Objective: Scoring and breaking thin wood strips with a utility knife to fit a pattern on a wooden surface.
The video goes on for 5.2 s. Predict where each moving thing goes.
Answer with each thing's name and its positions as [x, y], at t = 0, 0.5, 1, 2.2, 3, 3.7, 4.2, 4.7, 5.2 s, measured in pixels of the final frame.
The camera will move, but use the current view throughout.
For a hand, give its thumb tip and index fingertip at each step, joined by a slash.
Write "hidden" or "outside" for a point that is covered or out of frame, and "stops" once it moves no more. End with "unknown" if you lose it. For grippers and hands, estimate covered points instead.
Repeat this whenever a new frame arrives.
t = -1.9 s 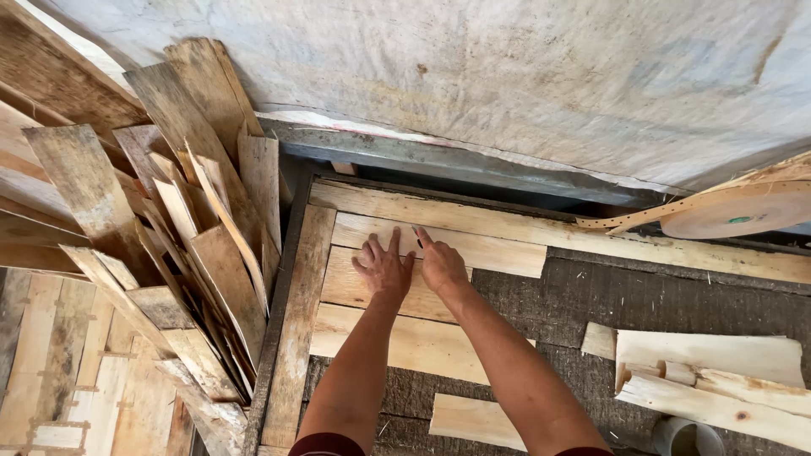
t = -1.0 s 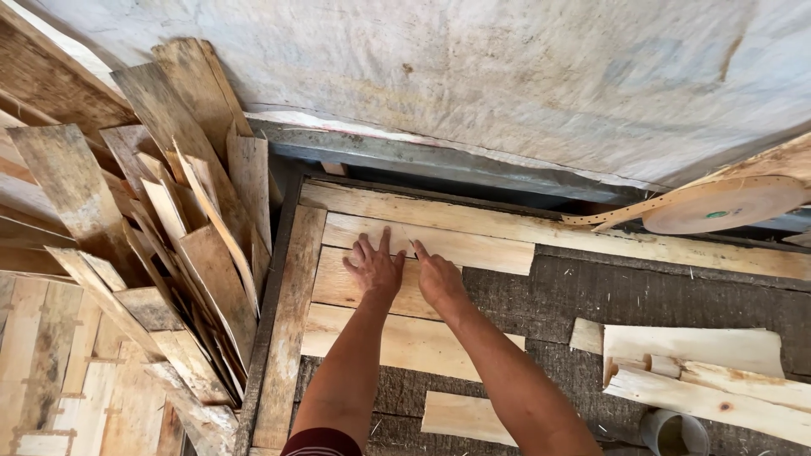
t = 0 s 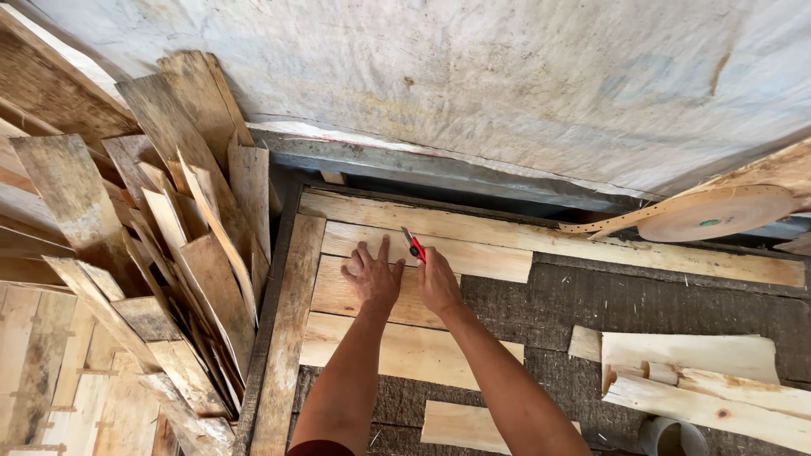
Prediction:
red utility knife: [417, 248] [422, 248] [512, 262] [550, 288] [553, 383] [572, 382] [610, 430] [602, 430] [549, 431]
pale wood strip with a knot at one end: [484, 428] [484, 428] [484, 428] [484, 428] [484, 428] [512, 425] [506, 412] [497, 413] [440, 420]
left hand: [402, 261]/[384, 236] [402, 261]/[384, 236] [402, 261]/[386, 235] [428, 295]/[413, 266] [426, 412]/[422, 380] [445, 422]/[437, 404] [445, 408]/[437, 400] [433, 410]/[426, 403] outside/[481, 446]
right hand: [418, 258]/[422, 256] [423, 259]/[426, 257] [505, 269]/[507, 267] [541, 292]/[542, 291] [546, 392]/[547, 392] [567, 389]/[566, 384] [596, 426]/[596, 428] [583, 425]/[578, 420] [528, 431]/[536, 431]

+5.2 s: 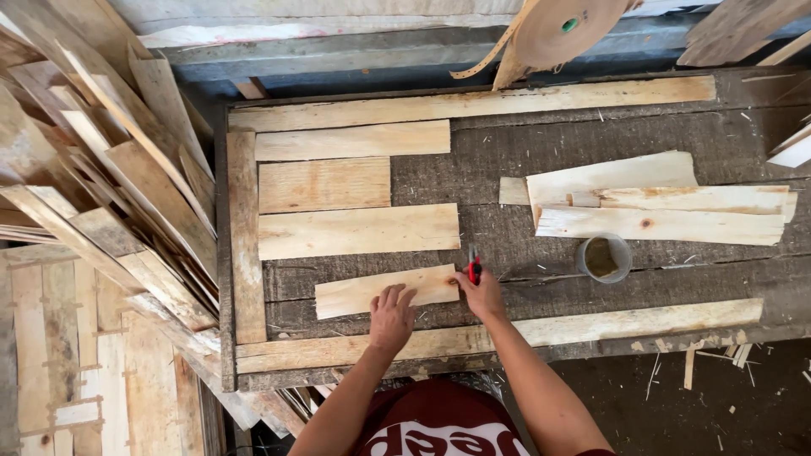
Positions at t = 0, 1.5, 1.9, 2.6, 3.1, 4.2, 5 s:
left hand: [414, 308]/[413, 290] [413, 308]/[408, 287] [415, 307]/[407, 287] [415, 307]/[406, 287] [414, 308]/[408, 287] [412, 315]/[405, 289] [392, 314]/[401, 286]
right hand: [455, 273]/[466, 275] [444, 297]/[421, 279] [445, 300]/[424, 279] [458, 313]/[437, 290] [463, 318]/[441, 293] [450, 285]/[472, 289] [454, 284]/[470, 284]

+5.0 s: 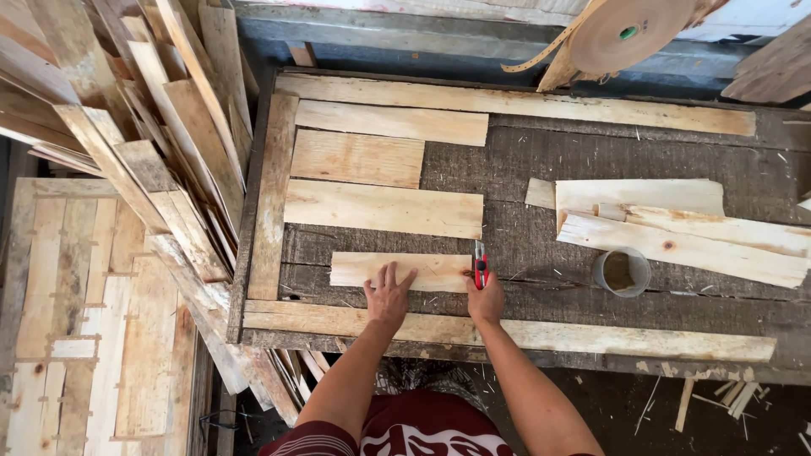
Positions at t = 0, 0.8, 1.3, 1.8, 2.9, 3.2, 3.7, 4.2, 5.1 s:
red utility knife: [480, 270] [497, 272] [474, 240] [387, 254] [373, 245] [333, 245] [327, 241] [326, 244] [336, 246]
pale wood strip with a knot at one end: [402, 271] [406, 271] [408, 270] [372, 281] [366, 273] [372, 279] stops
left hand: [400, 294]/[413, 269] [423, 275]/[417, 252] [397, 245]/[399, 248] [348, 277]/[332, 279] [360, 280]/[331, 249] stops
right hand: [465, 277]/[480, 280] [476, 275]/[483, 277] [457, 244]/[456, 240] [383, 275]/[386, 265] [376, 254]/[372, 234] [351, 251]/[331, 235] [345, 249]/[324, 232] [345, 252]/[323, 235] [359, 254]/[331, 236]

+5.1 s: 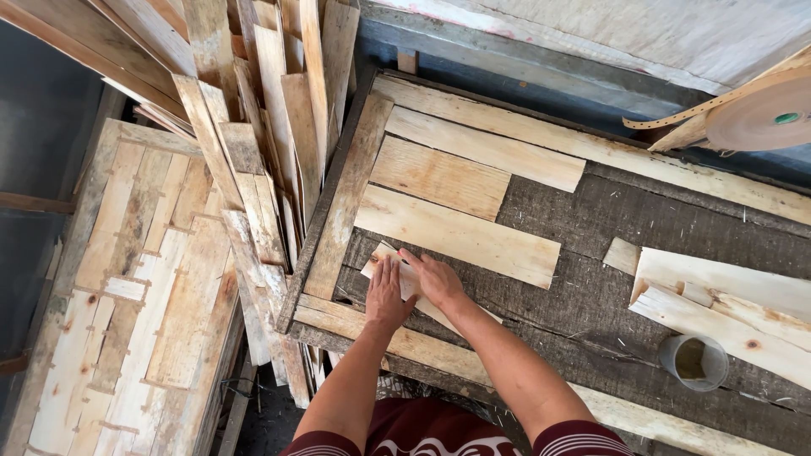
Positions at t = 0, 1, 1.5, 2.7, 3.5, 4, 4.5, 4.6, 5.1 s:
red utility knife: [404, 258] [458, 268] [418, 263] [392, 251] [399, 260] [405, 266] [412, 269] [413, 268] [423, 275]
right hand: [425, 272]/[402, 247] [465, 281]/[457, 258] [431, 275]/[418, 252] [408, 267]/[393, 244] [418, 275]/[398, 248] [423, 280]/[404, 254] [431, 281]/[410, 258] [432, 281]/[411, 257] [444, 287]/[419, 265]

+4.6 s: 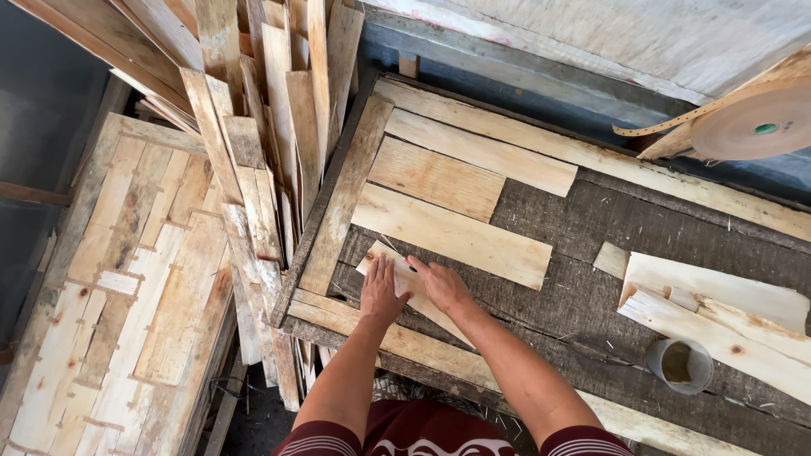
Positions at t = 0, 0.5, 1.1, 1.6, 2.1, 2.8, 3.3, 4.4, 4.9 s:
red utility knife: [412, 265] [422, 272] [431, 280] [440, 284] [456, 295] [489, 295] [495, 300] stops
left hand: [411, 294]/[388, 257] [411, 295]/[388, 258] [410, 296]/[387, 258] [410, 295]/[387, 258] [410, 294]/[387, 257] [400, 283]/[390, 257] [381, 252]/[389, 245] stops
right hand: [430, 277]/[410, 254] [442, 284]/[418, 262] [453, 290]/[425, 269] [463, 293]/[434, 276] [472, 304]/[449, 284] [490, 302]/[495, 295] [434, 280]/[437, 277] stops

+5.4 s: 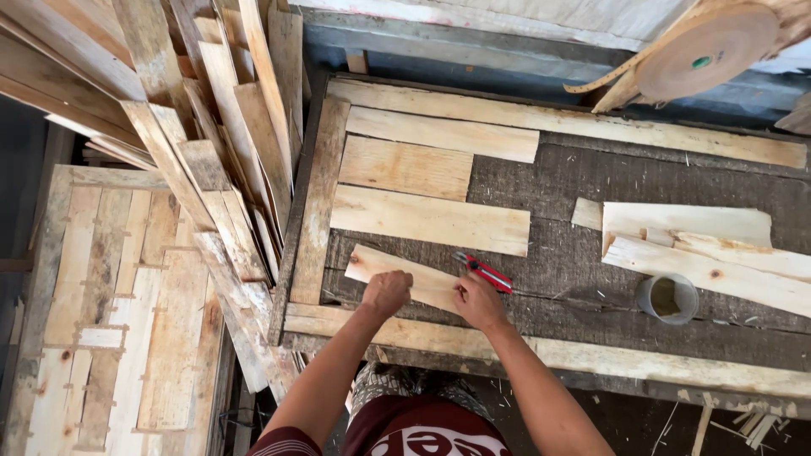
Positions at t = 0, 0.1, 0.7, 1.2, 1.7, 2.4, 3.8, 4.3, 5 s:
red utility knife: [487, 272] [487, 272] [487, 272] [487, 272] [469, 264] [482, 267] [475, 261] stops
pale wood strip with a knot at one end: [413, 280] [413, 280] [413, 280] [401, 279] [400, 275] [399, 275] [397, 263] [394, 259] [392, 256]
thin wood sliver: [432, 289] [440, 310] hidden hidden hidden hidden hidden hidden hidden
left hand: [405, 290]/[405, 287] [418, 312]/[415, 309] [429, 337]/[423, 329] [388, 299]/[380, 266] [380, 293]/[383, 265] [392, 284]/[382, 266] [389, 279]/[378, 250] [388, 275]/[378, 244] [383, 274]/[376, 244]
right hand: [456, 292]/[458, 288] [466, 311]/[468, 307] [487, 327]/[491, 318] [468, 294]/[476, 286] [476, 277]/[485, 260] [488, 272]/[496, 267] [463, 267]/[467, 270] [462, 262]/[465, 265] [462, 263]/[465, 262]

